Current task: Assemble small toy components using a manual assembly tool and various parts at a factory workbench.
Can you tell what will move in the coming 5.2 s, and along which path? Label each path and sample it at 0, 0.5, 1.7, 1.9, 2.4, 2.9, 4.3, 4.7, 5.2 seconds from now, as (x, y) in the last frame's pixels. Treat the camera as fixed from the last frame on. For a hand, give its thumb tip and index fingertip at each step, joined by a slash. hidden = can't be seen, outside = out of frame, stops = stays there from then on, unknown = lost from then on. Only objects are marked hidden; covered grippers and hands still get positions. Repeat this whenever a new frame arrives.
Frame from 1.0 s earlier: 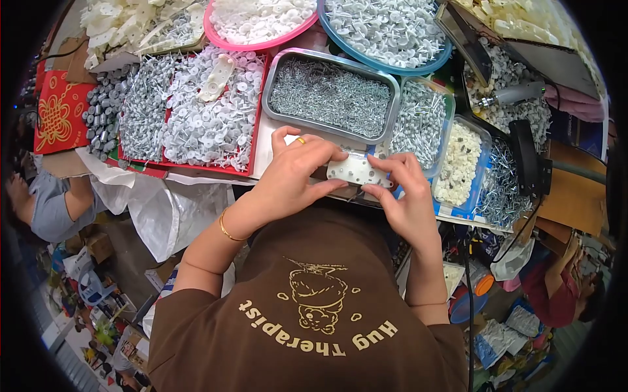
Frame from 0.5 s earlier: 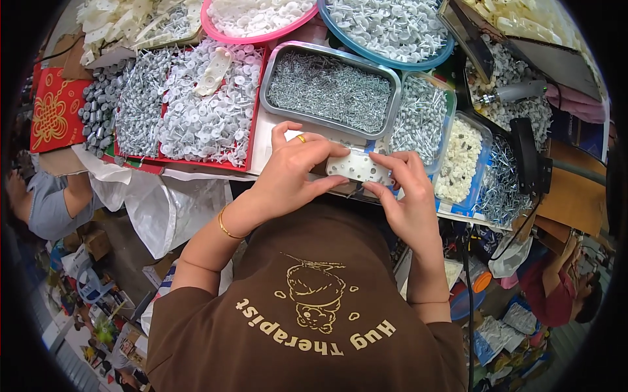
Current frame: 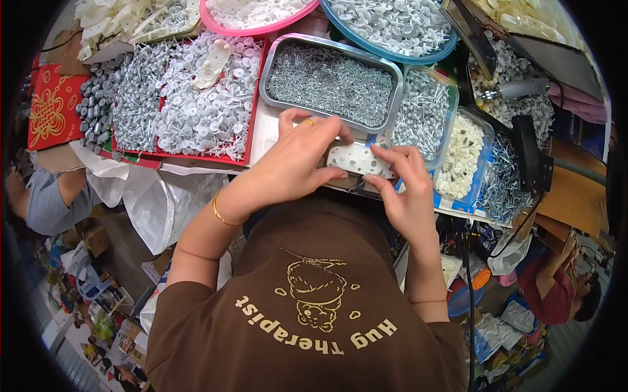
left hand: (341, 178)/(348, 144) (345, 184)/(350, 148) (347, 173)/(339, 149) (342, 173)/(339, 148) (335, 169)/(340, 149) (354, 171)/(339, 148) (329, 96)/(322, 95) (323, 89)/(318, 90) (324, 134)/(320, 131)
right hand: (371, 178)/(376, 150) (371, 179)/(374, 149) (379, 182)/(379, 153) (379, 180)/(386, 148) (353, 200)/(367, 189) (395, 165)/(393, 162) (387, 179)/(392, 172) (384, 182)/(382, 177) (368, 108)/(374, 104)

